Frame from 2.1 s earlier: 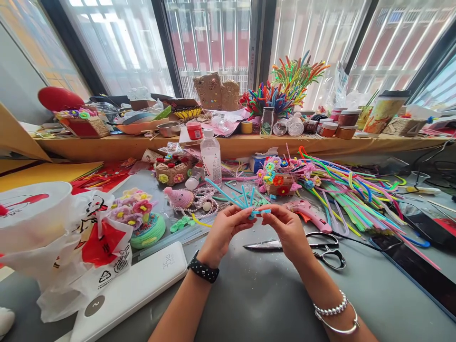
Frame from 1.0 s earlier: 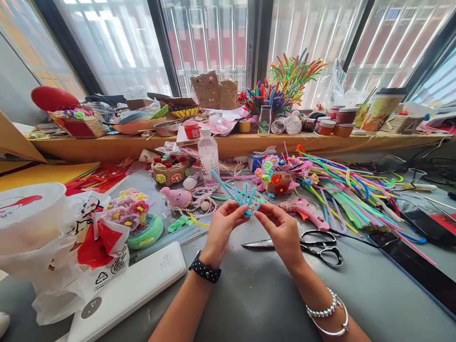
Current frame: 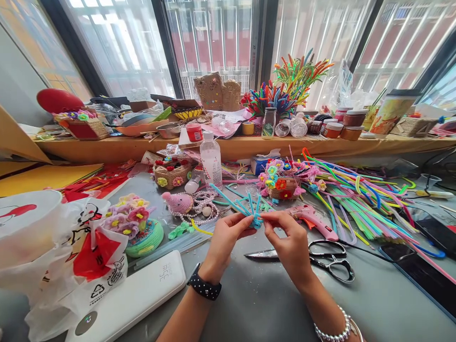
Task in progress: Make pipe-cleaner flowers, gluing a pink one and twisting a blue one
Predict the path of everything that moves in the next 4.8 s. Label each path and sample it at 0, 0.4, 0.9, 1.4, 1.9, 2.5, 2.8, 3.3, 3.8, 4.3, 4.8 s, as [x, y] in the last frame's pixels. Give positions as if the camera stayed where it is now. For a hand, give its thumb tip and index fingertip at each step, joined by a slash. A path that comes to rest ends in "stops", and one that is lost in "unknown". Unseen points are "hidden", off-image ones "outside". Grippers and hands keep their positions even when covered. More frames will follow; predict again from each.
blue pipe-cleaner flower: [255, 219] [253, 220] [256, 221] [257, 223] [257, 224] [258, 218] [262, 226] [255, 220] [254, 222] [261, 222] [254, 216]
left hand: [255, 218]/[257, 218] [253, 214]/[257, 218] [256, 224]/[258, 218] [255, 225]/[254, 218] [257, 226]/[251, 214] [256, 225]/[249, 218] [254, 231]/[257, 228] [255, 222]/[242, 208] [255, 221]/[241, 212] [255, 227]/[258, 226] [254, 218]/[239, 212]
right hand: [267, 223]/[260, 218] [267, 226]/[257, 221] [266, 224]/[260, 219] [269, 225]/[260, 218] [269, 227]/[260, 224] [264, 225]/[265, 230] [264, 227]/[266, 233] [266, 225]/[259, 216] [266, 228]/[258, 224] [263, 225]/[265, 232] [267, 217]/[261, 225]

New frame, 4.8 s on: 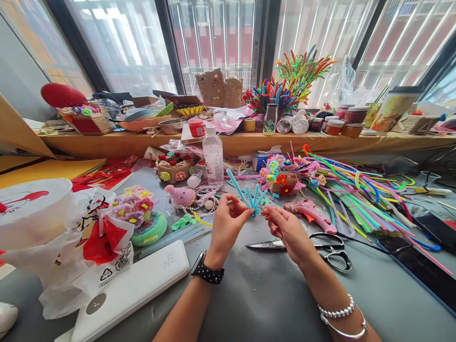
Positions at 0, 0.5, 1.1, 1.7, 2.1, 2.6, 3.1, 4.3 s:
blue pipe-cleaner flower: [255, 207] [259, 212] [260, 215] [258, 209] [259, 212] [260, 210] [257, 214] [262, 227]
left hand: [255, 209]/[240, 204] [259, 213]/[243, 207] [259, 214]/[244, 208] [256, 208]/[252, 208] [259, 208]/[259, 209] [258, 210]/[259, 209] [256, 211]/[256, 210] [267, 227]/[259, 218]
right hand: [268, 208]/[261, 216] [264, 214]/[264, 219] [266, 216]/[263, 216] [272, 207]/[266, 212] [269, 209]/[269, 212] [267, 210]/[265, 212] [266, 211]/[263, 216] [270, 209]/[273, 200]

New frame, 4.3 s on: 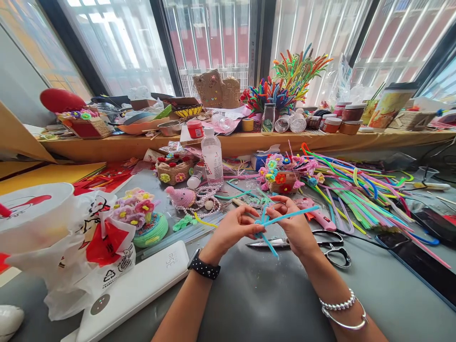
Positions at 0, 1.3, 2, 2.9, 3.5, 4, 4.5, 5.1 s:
blue pipe-cleaner flower: [261, 225] [257, 212] stops
left hand: [266, 225]/[259, 217] [261, 212]/[248, 205] [254, 207]/[244, 201] [255, 208]/[245, 201] [254, 208]/[245, 202] [256, 210]/[246, 202] stops
right hand: [269, 207]/[272, 199] [267, 209]/[267, 208] [265, 214]/[259, 210] [265, 216]/[254, 212] [264, 215]/[254, 212] [264, 210]/[260, 213] [267, 212]/[262, 206] [266, 215]/[261, 212]

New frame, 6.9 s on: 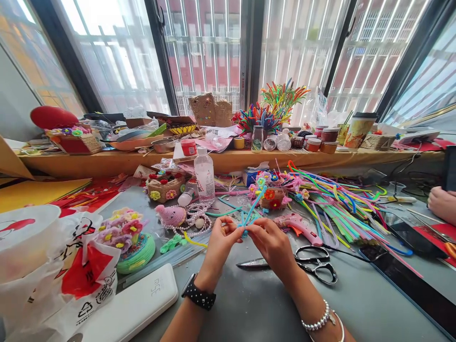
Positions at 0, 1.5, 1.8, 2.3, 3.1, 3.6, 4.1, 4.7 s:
left hand: [244, 226]/[232, 222] [246, 235]/[251, 235] [246, 227]/[235, 223] [248, 228]/[234, 224] [246, 227]/[231, 225] [248, 229]/[237, 225] [251, 229]/[248, 230] [250, 227]/[250, 236]
right hand: [252, 233]/[246, 229] [253, 232]/[258, 238] [251, 227]/[256, 235] [251, 228]/[251, 233] [253, 228]/[253, 236] [247, 230]/[252, 240] [251, 227]/[252, 236] [250, 228]/[249, 234]

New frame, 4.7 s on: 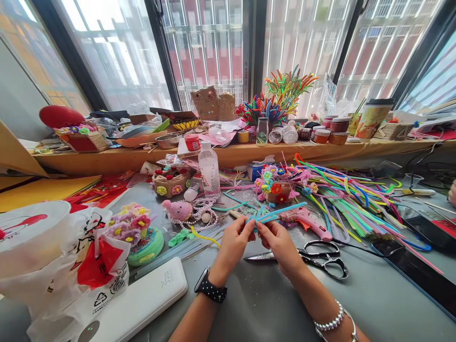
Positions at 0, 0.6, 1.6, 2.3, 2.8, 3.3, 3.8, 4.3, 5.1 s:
left hand: [257, 221]/[257, 231] [256, 221]/[257, 225] [250, 218]/[249, 218] [249, 216]/[247, 216] [250, 218]/[247, 216] [251, 220]/[248, 219] [249, 220]/[247, 217] [251, 221]/[248, 221] [254, 224]/[250, 222]
right hand: [257, 223]/[256, 229] [261, 221]/[258, 222] [263, 220]/[260, 221] [263, 220]/[261, 223] [259, 222]/[257, 226] [268, 215]/[262, 221] [266, 218]/[263, 221] [264, 220]/[262, 220] [261, 223]/[259, 219]

